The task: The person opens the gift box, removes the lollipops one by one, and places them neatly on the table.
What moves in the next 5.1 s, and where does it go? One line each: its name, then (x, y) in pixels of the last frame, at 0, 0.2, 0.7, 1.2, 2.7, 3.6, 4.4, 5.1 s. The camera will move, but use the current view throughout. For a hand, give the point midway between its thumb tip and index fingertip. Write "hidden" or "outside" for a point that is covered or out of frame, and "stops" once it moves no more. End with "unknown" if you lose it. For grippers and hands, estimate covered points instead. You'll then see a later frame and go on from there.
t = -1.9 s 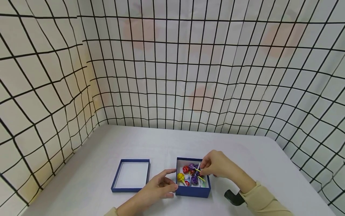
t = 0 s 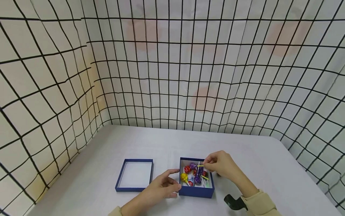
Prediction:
purple lollipop with yellow stick: (195, 166) (195, 166) (199, 164) (203, 163) (222, 168) (224, 179) (225, 183) (225, 183)
right hand: (206, 166) (206, 166) (212, 164) (216, 163) (238, 168) (238, 177) (238, 180) (237, 183)

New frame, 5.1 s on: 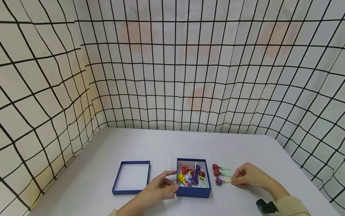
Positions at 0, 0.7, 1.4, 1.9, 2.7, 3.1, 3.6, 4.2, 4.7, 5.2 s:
right hand: (234, 182) (233, 181) (235, 173) (226, 168) (210, 160) (205, 160) (202, 161) (199, 163) stops

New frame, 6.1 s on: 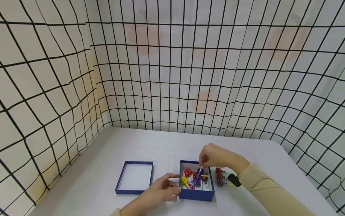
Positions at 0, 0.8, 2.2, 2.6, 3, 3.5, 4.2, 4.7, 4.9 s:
purple lollipop with white stick: (198, 179) (197, 175) (221, 173) (225, 180) (226, 183) (227, 185) (227, 189) stops
right hand: (204, 167) (207, 166) (237, 170) (241, 178) (242, 182) (242, 183) (241, 186) (242, 189) (241, 190)

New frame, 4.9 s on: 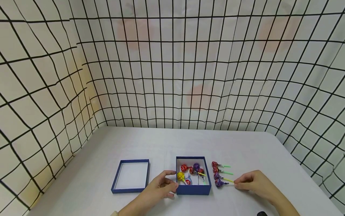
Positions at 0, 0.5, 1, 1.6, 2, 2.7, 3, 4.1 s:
right hand: (236, 183) (236, 183) (236, 183) (238, 181) (236, 171) (218, 166) (210, 168) (204, 175)

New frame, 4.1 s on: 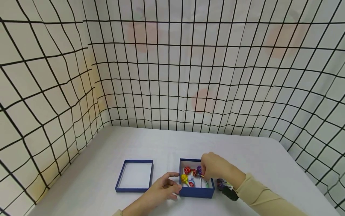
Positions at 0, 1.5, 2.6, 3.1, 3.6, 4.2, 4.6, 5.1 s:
red lollipop with yellow stick: (196, 173) (197, 175) (205, 168) (215, 172) (222, 179) (225, 188) (225, 192) (225, 195)
right hand: (207, 177) (207, 174) (217, 168) (228, 172) (237, 178) (240, 185) (239, 189) (238, 192)

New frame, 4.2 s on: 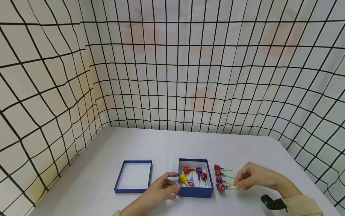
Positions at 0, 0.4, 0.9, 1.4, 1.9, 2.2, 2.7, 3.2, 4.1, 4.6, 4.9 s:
red lollipop with yellow stick: (224, 187) (224, 191) (224, 194) stops
right hand: (239, 184) (238, 188) (237, 191) (237, 193) (238, 192) (238, 189) (222, 171) (195, 170) (187, 181) stops

